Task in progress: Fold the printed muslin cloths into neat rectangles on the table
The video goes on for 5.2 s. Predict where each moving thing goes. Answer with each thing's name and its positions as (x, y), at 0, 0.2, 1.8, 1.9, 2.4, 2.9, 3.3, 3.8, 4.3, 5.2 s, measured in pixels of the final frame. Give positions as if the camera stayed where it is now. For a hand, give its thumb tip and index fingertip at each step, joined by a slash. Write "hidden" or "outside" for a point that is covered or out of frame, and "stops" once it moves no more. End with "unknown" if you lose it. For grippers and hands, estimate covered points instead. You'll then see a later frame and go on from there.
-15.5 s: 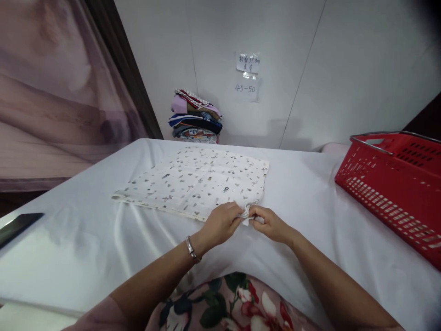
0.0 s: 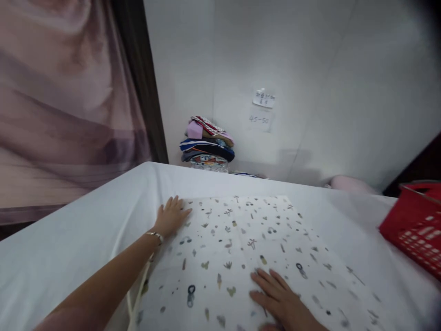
white printed muslin cloth: (241, 262) (241, 262) (251, 247) (249, 247) (249, 247) (249, 247) (249, 247) (249, 247) (249, 247) (252, 252)
left hand: (189, 212)/(184, 202) (187, 214)/(182, 206) (200, 187)/(194, 185) (204, 189)/(197, 184) (221, 195)/(213, 189) (208, 198)/(201, 191) (196, 258)/(198, 236) (166, 325)/(173, 292) outside/(167, 321) outside/(168, 323)
right hand: outside/(251, 296) (275, 276)/(263, 256) (297, 195)/(300, 194) (294, 195)/(296, 191) (256, 198)/(257, 192) (274, 201)/(275, 196) (318, 256)/(313, 240) (377, 322)/(363, 292) outside/(335, 317) (372, 329)/(347, 302)

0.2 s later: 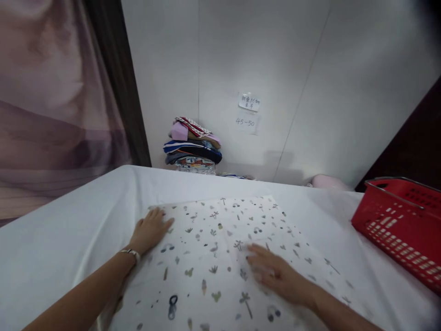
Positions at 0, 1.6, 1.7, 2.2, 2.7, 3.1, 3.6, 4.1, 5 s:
white printed muslin cloth: (224, 267) (238, 250) (236, 250) (236, 250) (236, 250) (236, 250) (236, 250) (236, 250) (239, 255)
left hand: (170, 221)/(164, 213) (185, 191)/(178, 189) (189, 193)/(181, 189) (207, 199)/(199, 193) (193, 203)/(186, 196) (178, 267)/(182, 243) outside/(151, 309) outside outside
right hand: (260, 277)/(248, 258) (281, 195)/(284, 194) (278, 196)/(280, 191) (243, 200)/(243, 194) (260, 202)/(261, 197) (300, 252)/(296, 238) (351, 309)/(339, 282) outside/(316, 309) (347, 316)/(326, 294)

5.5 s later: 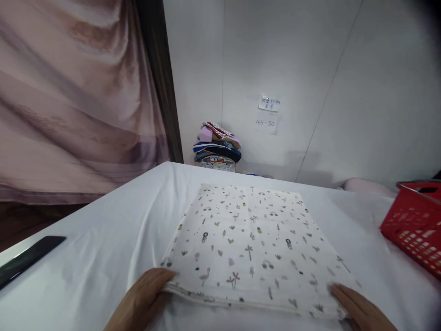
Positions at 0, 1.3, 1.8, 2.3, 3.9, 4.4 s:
white printed muslin cloth: (249, 244) (250, 252) (253, 223) (248, 215) (248, 253) (265, 254)
left hand: (167, 289)/(174, 276) (150, 290)/(160, 277) (198, 191)/(197, 191) (202, 185)/(200, 186) (145, 289)/(159, 263) (194, 234)/(198, 238)

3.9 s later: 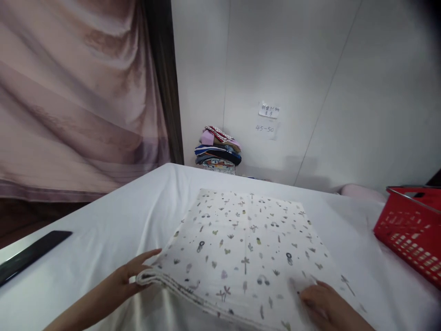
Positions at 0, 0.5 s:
white printed muslin cloth: (248, 253) (262, 253)
left hand: (152, 281)/(164, 258) (201, 227)/(204, 231)
right hand: (306, 308)/(299, 308) (190, 267)/(204, 215)

